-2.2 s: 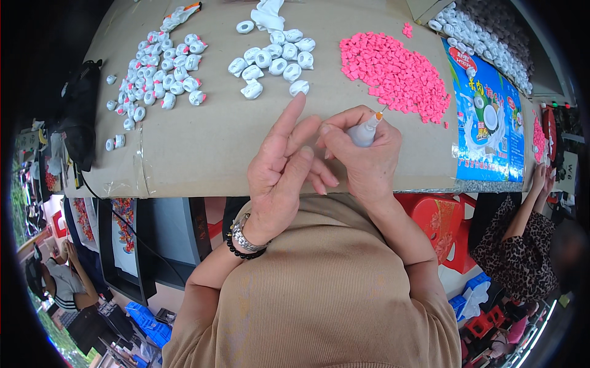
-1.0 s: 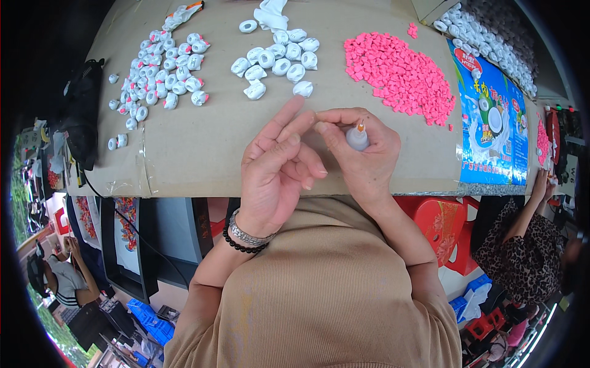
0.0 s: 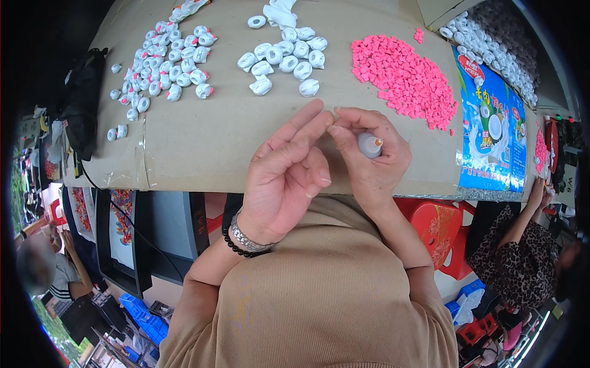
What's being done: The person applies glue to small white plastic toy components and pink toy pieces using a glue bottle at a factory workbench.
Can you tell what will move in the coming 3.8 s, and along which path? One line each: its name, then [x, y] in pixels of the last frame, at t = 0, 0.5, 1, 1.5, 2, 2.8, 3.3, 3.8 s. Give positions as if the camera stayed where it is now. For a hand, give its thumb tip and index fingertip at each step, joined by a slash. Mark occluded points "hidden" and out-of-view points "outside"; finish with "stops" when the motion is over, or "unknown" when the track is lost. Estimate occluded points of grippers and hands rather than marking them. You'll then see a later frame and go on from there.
translucent glue bottle with orange nozzle: [370, 144] [357, 158] [353, 167] [389, 133] [364, 170] [340, 190] [358, 157] [363, 154]
left hand: [295, 139]/[316, 105] [303, 155]/[317, 116] [303, 163]/[325, 124] [295, 140]/[320, 113] [291, 128]/[302, 102] [293, 128]/[302, 102] [297, 133]/[297, 99] [313, 149]/[302, 101]
right hand: [335, 128]/[342, 119] [343, 142]/[339, 127] [345, 153]/[342, 140] [352, 129]/[351, 124] [329, 149]/[333, 141] [315, 155]/[317, 152] [331, 131]/[339, 123] [334, 137]/[346, 128]

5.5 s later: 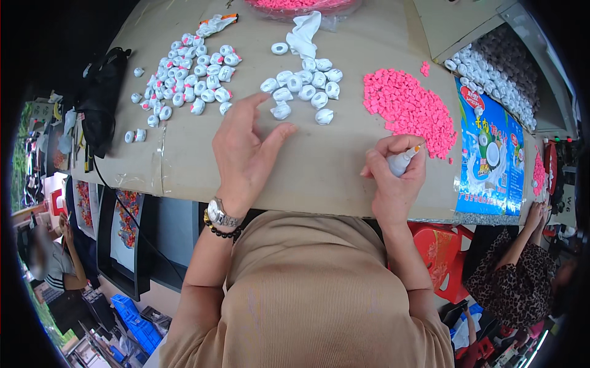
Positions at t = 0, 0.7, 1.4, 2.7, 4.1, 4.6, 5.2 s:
translucent glue bottle with orange nozzle: [399, 163] [403, 164] [393, 160] [385, 172] stops
handful of white plastic toy components: [283, 91] [288, 109] [311, 178] [313, 179] stops
left hand: [290, 128]/[263, 99] [303, 124]/[291, 108] [292, 127]/[336, 146] [314, 141]/[329, 127] [311, 142]/[328, 130] [314, 144]/[326, 128] [315, 144]/[329, 131]
right hand: [374, 152]/[389, 147] [376, 154]/[393, 138] [374, 168]/[393, 135] [375, 181]/[394, 168] [373, 178]/[390, 165] stops

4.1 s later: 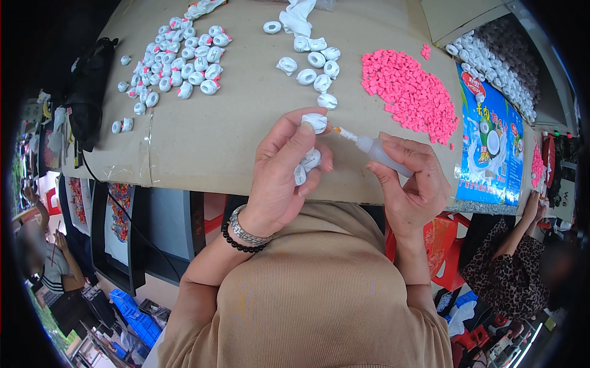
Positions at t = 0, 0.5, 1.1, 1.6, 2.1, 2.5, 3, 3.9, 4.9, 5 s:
translucent glue bottle with orange nozzle: [381, 153] [379, 154] [380, 153] [432, 135] [360, 93] [355, 75] [382, 71] [382, 109] [388, 148] [384, 145]
white plastic toy component: [314, 122] [314, 122] [316, 123] [313, 124] [294, 111] [291, 83] [297, 65] [319, 100] [344, 131] [342, 132]
handful of white plastic toy components: [307, 165] [307, 165] [309, 167] [304, 163] [285, 149] [276, 121] [278, 102] [306, 141] [315, 149] [314, 149]
left hand: [305, 123]/[322, 111] [307, 125]/[320, 109] [309, 126]/[323, 112] [305, 125]/[322, 115] [284, 116]/[303, 105] [282, 86]/[306, 85] [286, 68]/[309, 69] [309, 111]/[322, 101] [340, 140]/[344, 118] [341, 144]/[345, 122]
right hand: [371, 162]/[389, 149] [371, 162]/[388, 151] [372, 161]/[389, 150] [416, 133]/[425, 117] [376, 111]/[377, 103] [364, 93]/[369, 90] [372, 85]/[377, 82] [372, 115]/[373, 105] [357, 138]/[370, 131] [354, 139]/[365, 131]

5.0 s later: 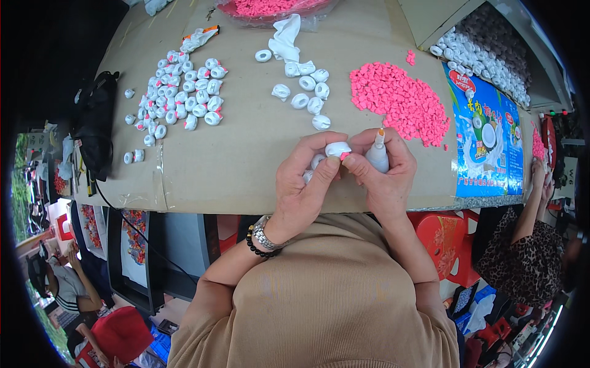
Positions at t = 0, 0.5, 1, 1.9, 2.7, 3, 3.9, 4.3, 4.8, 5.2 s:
translucent glue bottle with orange nozzle: [377, 156] [377, 159] [378, 157] [379, 153] [380, 149] [392, 151] [383, 158] [388, 168] [380, 166] [377, 165]
white plastic toy component: hidden hidden hidden [261, 103] [308, 135] [320, 146] [310, 140] [314, 146] [318, 145] [319, 146]
handful of white plastic toy components: [313, 167] [312, 171] [314, 168] hidden [292, 169] [307, 176] [302, 177] stops
left hand: [336, 160]/[339, 139] [333, 162]/[337, 144] [336, 159]/[339, 139] [269, 108]/[262, 98] [295, 133]/[318, 120] [310, 138]/[334, 131] [303, 136]/[323, 127] [310, 146]/[322, 134] [314, 145]/[326, 132] [313, 145]/[327, 132]
right hand: [349, 154]/[358, 145] [346, 154]/[354, 150] [346, 154]/[354, 149] [349, 148]/[354, 136] [365, 161]/[375, 123] [384, 159]/[396, 123] [370, 170]/[388, 141] [381, 183]/[398, 159] [370, 175]/[387, 160] [366, 174]/[383, 158]

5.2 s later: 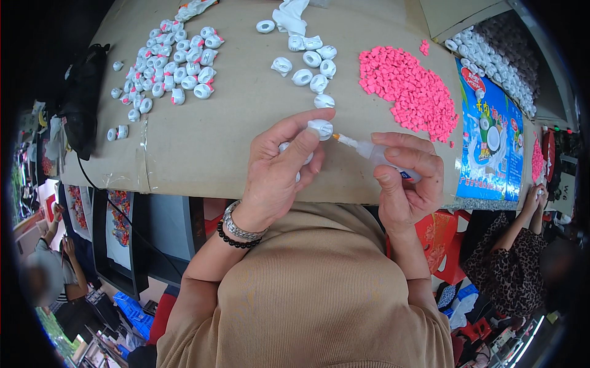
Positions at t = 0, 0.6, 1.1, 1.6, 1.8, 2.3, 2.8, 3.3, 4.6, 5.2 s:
translucent glue bottle with orange nozzle: [385, 157] [384, 156] [387, 157] [384, 158] [383, 157] [432, 130] [390, 92] [394, 95] [400, 136] [385, 141]
small pink toy piece: hidden hidden hidden hidden hidden hidden hidden hidden [359, 132] [345, 140]
left hand: [314, 128]/[329, 114] [315, 130]/[330, 118] [313, 125]/[327, 117] [314, 129]/[326, 116] [315, 131]/[327, 118] [310, 123]/[323, 113] [314, 130]/[325, 117] [313, 130]/[325, 116] [322, 138]/[329, 119] [324, 143]/[324, 118]
right hand: [372, 166]/[393, 151] [371, 165]/[392, 149] [373, 166]/[394, 153] [372, 168]/[392, 155] [369, 167]/[390, 154] [416, 134]/[445, 118] [377, 99]/[381, 83] [376, 92]/[383, 87] [359, 136]/[362, 123] [347, 141]/[357, 132]

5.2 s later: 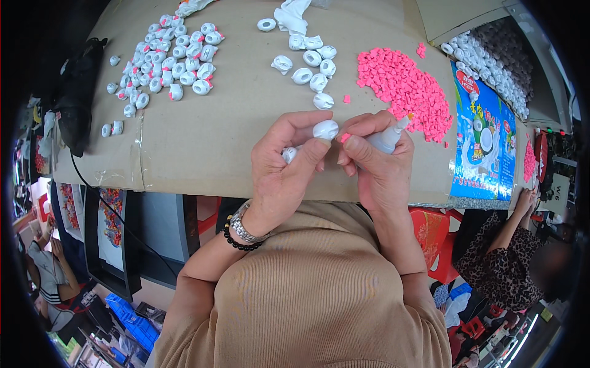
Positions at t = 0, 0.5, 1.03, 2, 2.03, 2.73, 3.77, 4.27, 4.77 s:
translucent glue bottle with orange nozzle: [384, 140] [375, 140] [365, 142] [374, 152] [375, 154] [367, 158] [390, 146] [389, 144] [351, 126]
white plastic toy component: [325, 130] [327, 133] [329, 137] [324, 134] [324, 135] [318, 138] [219, 55] [219, 55] hidden
handful of white plastic toy components: [290, 155] [295, 157] [294, 161] [290, 162] [291, 163] [293, 166] [300, 142] [303, 149] [271, 158]
small pink toy piece: [345, 138] [341, 137] [336, 143] [329, 141] [330, 142] [325, 145] [267, 91] [240, 70] hidden
left hand: [324, 141]/[324, 116] [328, 144]/[320, 118] [329, 148]/[326, 122] [319, 144]/[327, 122] [319, 145]/[328, 122] [316, 149]/[327, 132] [277, 104]/[315, 113] [305, 118]/[329, 101] [274, 111]/[289, 118]
right hand: [346, 139]/[357, 131] [345, 136]/[353, 130] [342, 137]/[353, 132] [337, 142]/[338, 129] [337, 144]/[339, 130] [330, 151]/[334, 143] [358, 140]/[362, 129] [373, 153]/[393, 116] [340, 140]/[356, 102]

